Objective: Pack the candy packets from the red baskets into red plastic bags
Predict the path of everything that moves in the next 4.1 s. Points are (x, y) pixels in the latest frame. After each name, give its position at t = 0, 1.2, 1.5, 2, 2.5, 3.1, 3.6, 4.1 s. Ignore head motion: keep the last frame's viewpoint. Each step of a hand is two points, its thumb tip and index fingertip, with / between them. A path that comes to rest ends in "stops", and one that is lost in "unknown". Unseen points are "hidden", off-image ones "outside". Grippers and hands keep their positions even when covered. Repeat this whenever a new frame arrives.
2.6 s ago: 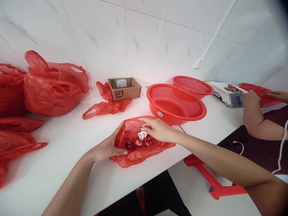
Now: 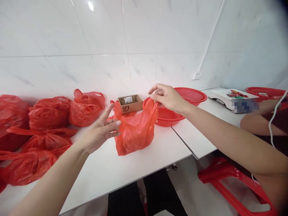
red plastic bag: (135, 132) (137, 121) (133, 128) (128, 135) (130, 133) (129, 145) (125, 142) (129, 142)
left hand: (121, 121)/(115, 105) (121, 100)/(121, 92) unknown
right hand: (149, 98)/(148, 98) (152, 97)/(147, 96) (130, 98)/(125, 98) (134, 111)/(126, 106) (128, 110)/(122, 108) (138, 120)/(139, 124) (127, 131)/(129, 130) (137, 130)/(136, 129)

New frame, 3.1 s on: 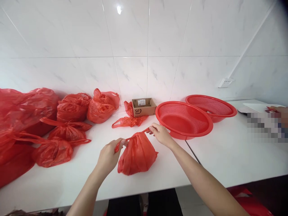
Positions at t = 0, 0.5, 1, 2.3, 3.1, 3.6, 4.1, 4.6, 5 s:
red plastic bag: (137, 155) (132, 149) (136, 147) (137, 156) (140, 155) (133, 165) (99, 156) (31, 173) (43, 162)
left hand: (124, 141)/(127, 148) (123, 136)/(125, 141) (129, 141)/(126, 140) (136, 144)/(135, 144) (130, 153)/(132, 165) (139, 147)/(140, 150) (110, 149)/(104, 151) (45, 150)/(37, 155) (32, 160)/(44, 140)
right hand: (150, 128)/(150, 133) (137, 137)/(139, 136) (147, 137)/(146, 135) (139, 144)/(141, 140) (146, 131)/(144, 132) (127, 131)/(121, 132) (139, 125)/(137, 122) (143, 141)/(142, 141) (142, 144)/(141, 143)

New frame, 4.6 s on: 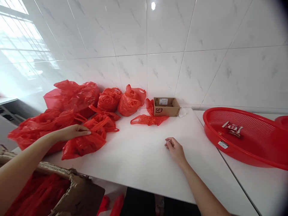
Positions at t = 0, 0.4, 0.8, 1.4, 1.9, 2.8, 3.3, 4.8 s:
red plastic bag: (84, 144) (89, 137) (90, 137) (95, 132) (97, 132) (109, 135) stops
red plastic bag: (148, 120) (148, 120) (148, 120) (148, 120) (148, 120) (161, 138) (160, 147) (167, 154)
left hand: (91, 129)/(86, 131) (82, 134)/(90, 121) (94, 129)/(95, 124) (101, 125)/(101, 122) (101, 125)/(106, 118) (160, 143)/(160, 147) (141, 139)/(140, 145) (139, 147)/(146, 140)
right hand: (167, 141)/(166, 141) (166, 144)/(164, 143) (166, 143)/(164, 143) (165, 143)/(164, 143) (165, 143)/(163, 143) (164, 142)/(166, 134) (190, 138)/(193, 144) (201, 170)/(190, 153)

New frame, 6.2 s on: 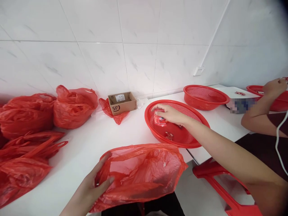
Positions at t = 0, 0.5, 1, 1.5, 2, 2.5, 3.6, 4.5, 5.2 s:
red plastic bag: (140, 174) (136, 177) (140, 174) (137, 176) (127, 180) (128, 177) (132, 165) stops
red jujube candy packet: (160, 118) (136, 170) (136, 170) (136, 170) (136, 170) (142, 168) (132, 162) (123, 162) (119, 168)
red flower-patterned candy packet: (170, 136) (170, 136) (167, 134) (152, 127) (125, 159) stops
left hand: (111, 171)/(109, 152) (118, 175)/(113, 152) (116, 178)/(117, 157) (103, 190)/(105, 168) (110, 184)/(110, 164) (112, 186)/(112, 167) (126, 169)/(130, 169) (119, 172)/(126, 166) (118, 174)/(124, 161)
right hand: (156, 112)/(150, 111) (143, 162)/(134, 160) (167, 143)/(166, 144) (160, 122)/(158, 119) (134, 166)/(126, 174) (145, 174)/(139, 161) (141, 155)/(135, 153) (129, 150)/(133, 161) (124, 153)/(130, 165)

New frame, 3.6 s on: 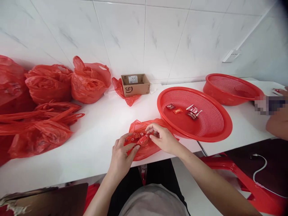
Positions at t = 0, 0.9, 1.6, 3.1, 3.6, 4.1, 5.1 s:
red jujube candy packet: (143, 140) (136, 138) (132, 143) (130, 149) (130, 150) (130, 149) (150, 138)
left hand: (137, 145)/(140, 146) (132, 146)/(138, 142) (132, 147)/(136, 138) (135, 148)/(137, 144) (130, 142)/(136, 142) (131, 141)/(136, 141) (125, 150)/(125, 135)
right hand: (152, 136)/(147, 133) (144, 128)/(146, 139) (139, 131)/(143, 142) (135, 136)/(142, 146) (135, 135)/(141, 146) (135, 134)/(139, 145) (150, 137)/(147, 130)

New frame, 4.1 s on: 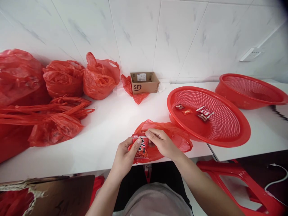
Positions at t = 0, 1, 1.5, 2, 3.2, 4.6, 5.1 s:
red plastic bag: (159, 142) (158, 145) (159, 145) (158, 145) (155, 147) (159, 146) (152, 146)
red jujube candy packet: (140, 147) (159, 138) (160, 138) (160, 138) (160, 138) (160, 138) hidden
small dark red and orange candy packets: (183, 109) (183, 109) (184, 109) (185, 109) (150, 146) (147, 144) (147, 144)
red and white candy packets: (205, 113) (205, 113) (205, 113) (205, 113) (205, 113) (200, 114) (164, 130)
left hand: (142, 139)/(146, 140) (134, 147)/(135, 132) (136, 148)/(126, 132) (134, 153)/(129, 143) (136, 150)/(130, 132) (138, 150)/(129, 132) (139, 148)/(128, 130)
right hand: (146, 132)/(150, 144) (159, 136)/(156, 129) (184, 107)/(179, 105) (185, 113)/(184, 111) (157, 145)/(149, 138) (199, 122)/(196, 116) (167, 143)/(163, 132)

